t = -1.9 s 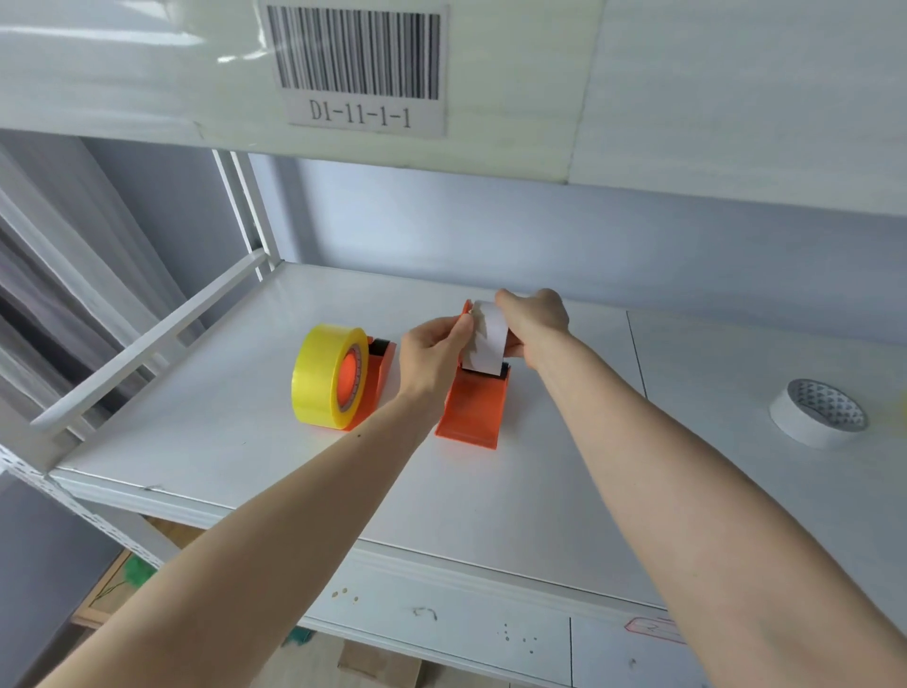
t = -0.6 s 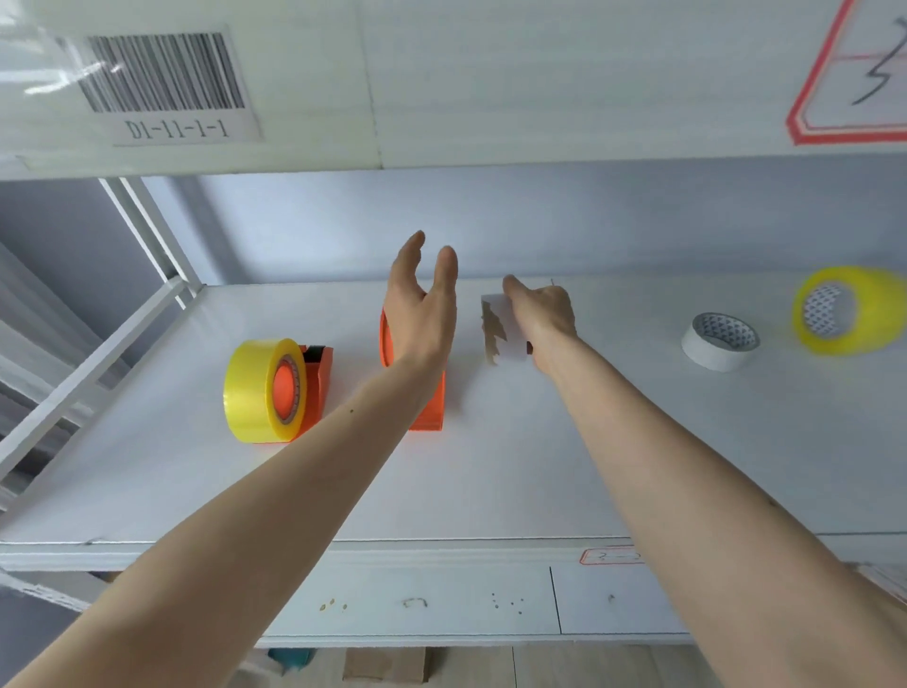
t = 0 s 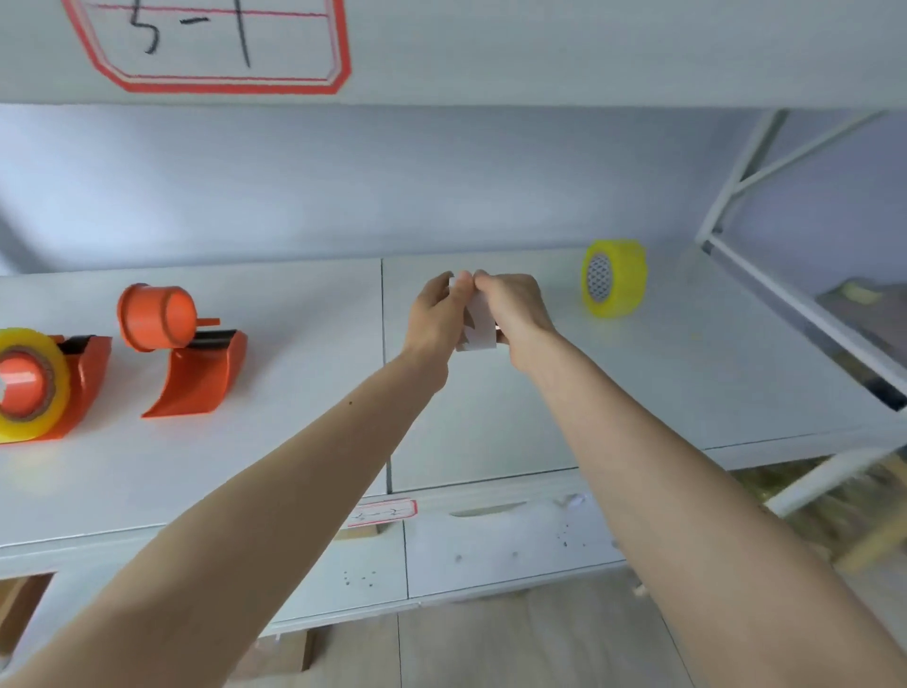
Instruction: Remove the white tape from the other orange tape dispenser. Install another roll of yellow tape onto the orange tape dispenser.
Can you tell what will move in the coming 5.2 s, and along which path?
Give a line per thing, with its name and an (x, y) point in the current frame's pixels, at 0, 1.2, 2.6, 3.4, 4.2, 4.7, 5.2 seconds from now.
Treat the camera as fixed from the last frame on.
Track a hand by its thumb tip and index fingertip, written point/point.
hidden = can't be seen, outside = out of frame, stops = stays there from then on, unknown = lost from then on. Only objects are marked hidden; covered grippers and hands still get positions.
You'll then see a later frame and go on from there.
white tape roll: (478, 321) (568, 332) stops
yellow tape roll: (614, 277) (621, 277) (580, 271) (416, 347) (251, 423) (232, 353) (166, 365)
left hand: (465, 276)/(476, 287) (608, 229)/(610, 256) (591, 229)/(594, 254) (449, 315)/(421, 357) (246, 361)/(252, 377) (147, 347)/(210, 343) (146, 357)/(90, 333)
right hand: (473, 281)/(464, 299) (647, 268)/(652, 254) (645, 241)/(615, 269) (486, 282)/(475, 298) (243, 303)/(250, 324) (214, 267)/(224, 289) (128, 286)/(167, 316)

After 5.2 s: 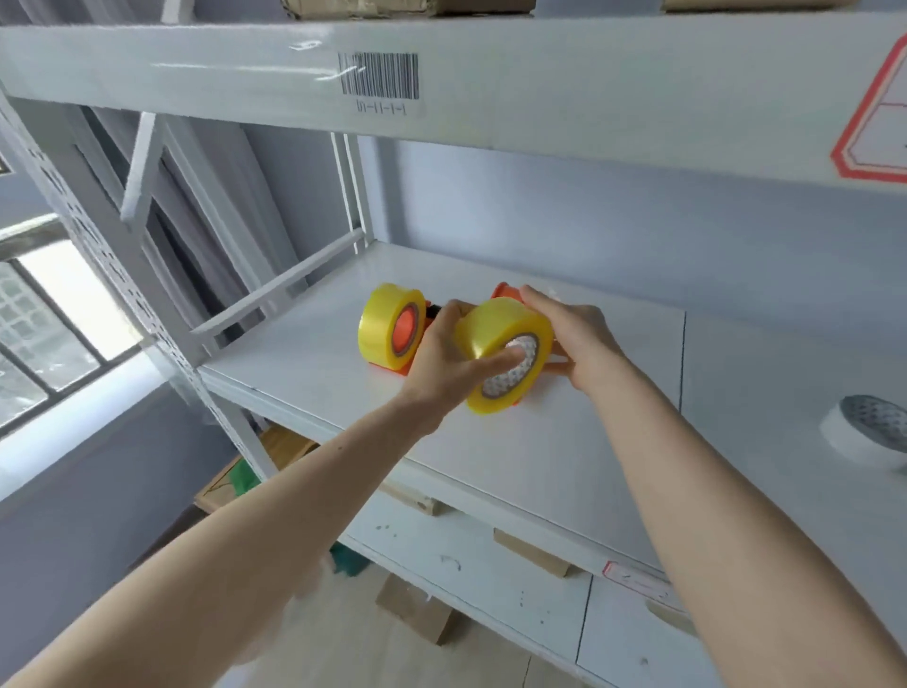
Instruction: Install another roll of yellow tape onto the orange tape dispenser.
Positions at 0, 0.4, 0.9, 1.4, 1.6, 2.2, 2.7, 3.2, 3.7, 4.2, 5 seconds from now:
yellow tape roll: (503, 355) (517, 368) (547, 326) (534, 321) (527, 325) (501, 325) (497, 347) stops
orange tape dispenser: (507, 295) (507, 295) (507, 295) (504, 358) (499, 364) (488, 380) (516, 381) (519, 383) stops
left hand: (522, 352)/(489, 319) (524, 337)/(517, 337) (554, 281)/(548, 299) (503, 265)/(513, 275) (503, 275)/(521, 283) (516, 283)/(535, 313) (505, 310)/(513, 314) (521, 307)/(510, 326) (536, 313)/(513, 328) (541, 318)/(525, 331) (534, 318)/(528, 328)
right hand: (518, 288)/(522, 317) (575, 317)/(561, 338) (559, 262)/(528, 297) (548, 272)/(539, 292) (539, 272)/(533, 297) (530, 276)/(529, 311) (543, 284)/(540, 320) (565, 335)/(561, 340) (546, 358)/(546, 383) (523, 384)/(545, 391) (545, 375)/(565, 379)

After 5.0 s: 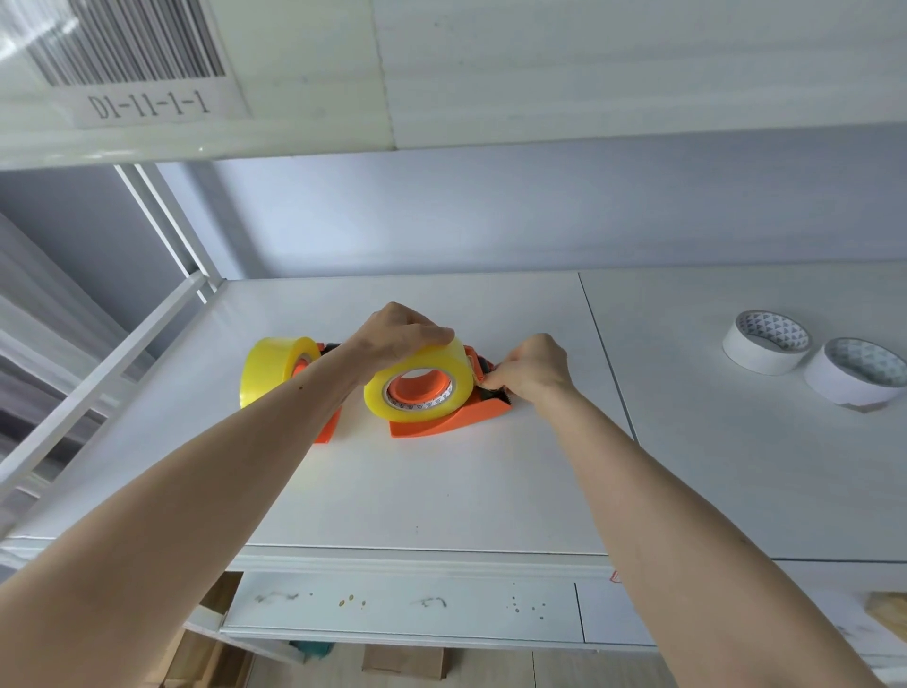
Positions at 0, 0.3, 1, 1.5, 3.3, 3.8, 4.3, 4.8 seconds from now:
orange tape dispenser: (459, 404) (457, 405) (456, 403) (457, 401) (476, 391) (474, 386) (471, 383) (460, 377)
left hand: (452, 329)/(447, 341) (442, 334)/(442, 348) (438, 329)/(434, 350) (450, 340)/(400, 350) (461, 351)/(450, 361) (451, 362)/(439, 366) (440, 363)/(431, 361) (433, 349)/(423, 357)
right hand: (482, 386)/(503, 384) (490, 373)/(511, 370) (480, 382)/(486, 371) (499, 354)/(493, 364) (522, 321)/(510, 337) (500, 339)/(504, 344) (489, 367)/(483, 358) (504, 319)/(479, 346)

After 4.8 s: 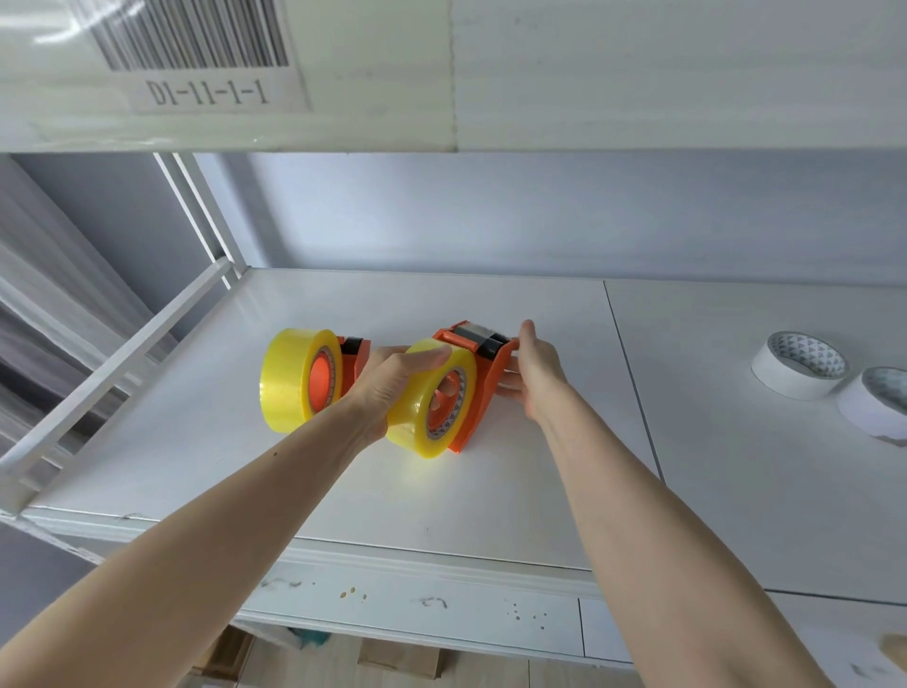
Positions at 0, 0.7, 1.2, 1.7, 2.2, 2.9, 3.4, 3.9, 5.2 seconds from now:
yellow tape roll: (431, 399) (462, 389) (454, 402) (462, 398) (456, 393) (452, 357) (458, 374) (465, 370) (464, 378)
orange tape dispenser: (479, 380) (500, 393) (508, 382) (517, 382) (512, 374) (504, 335) (494, 378) (488, 390) (472, 405)
left hand: (454, 351)/(443, 358) (493, 372)/(485, 365) (477, 422)/(487, 375) (498, 396)/(498, 347) (476, 383)/(476, 341) (472, 340)/(464, 313) (483, 312)/(473, 342) (496, 300)/(464, 330) (441, 299)/(487, 350)
right hand: (527, 325)/(499, 349) (511, 319)/(493, 362) (527, 326)/(529, 331) (554, 297)/(577, 277) (548, 329)/(564, 313) (493, 362)/(488, 346) (518, 296)/(470, 343) (519, 308)/(474, 363) (505, 299)/(479, 337)

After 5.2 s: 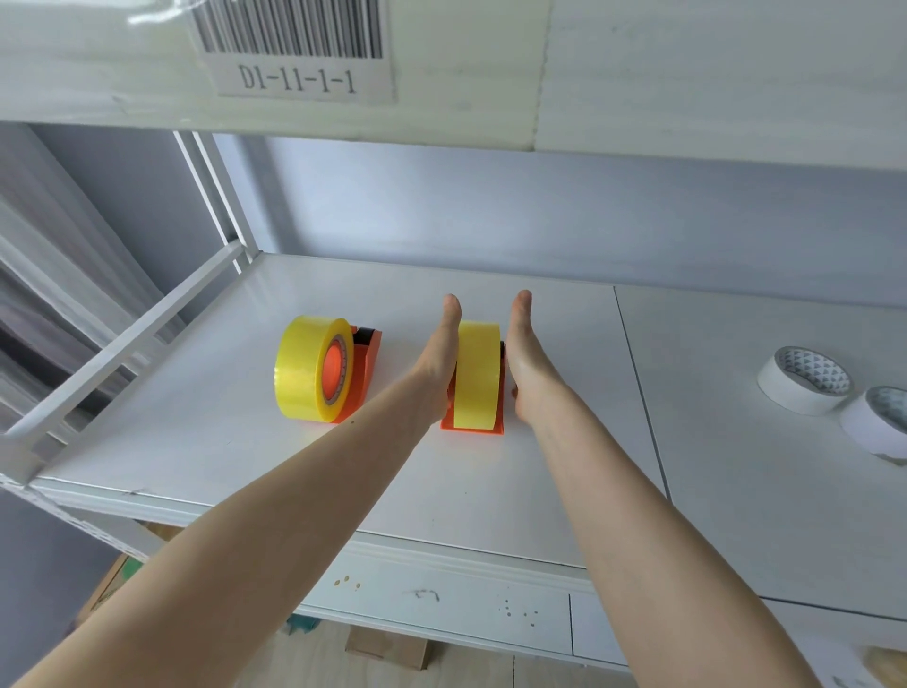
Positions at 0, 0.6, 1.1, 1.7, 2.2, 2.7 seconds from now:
orange tape dispenser: (485, 401) (439, 375) (439, 375) (439, 375) (439, 375) (452, 382)
orange dispenser with yellow tape: (323, 369) (323, 369) (310, 370) (371, 366) stops
left hand: (459, 295)/(500, 348) (240, 242)/(263, 249) (289, 327)/(344, 341) (357, 322)/(391, 330) (368, 351)/(371, 336) (378, 378)/(379, 345)
right hand: (522, 299)/(491, 335) (391, 249)/(393, 269) (334, 340)/(341, 336) (392, 330)/(387, 334) (408, 404)/(462, 376) (447, 409)/(492, 374)

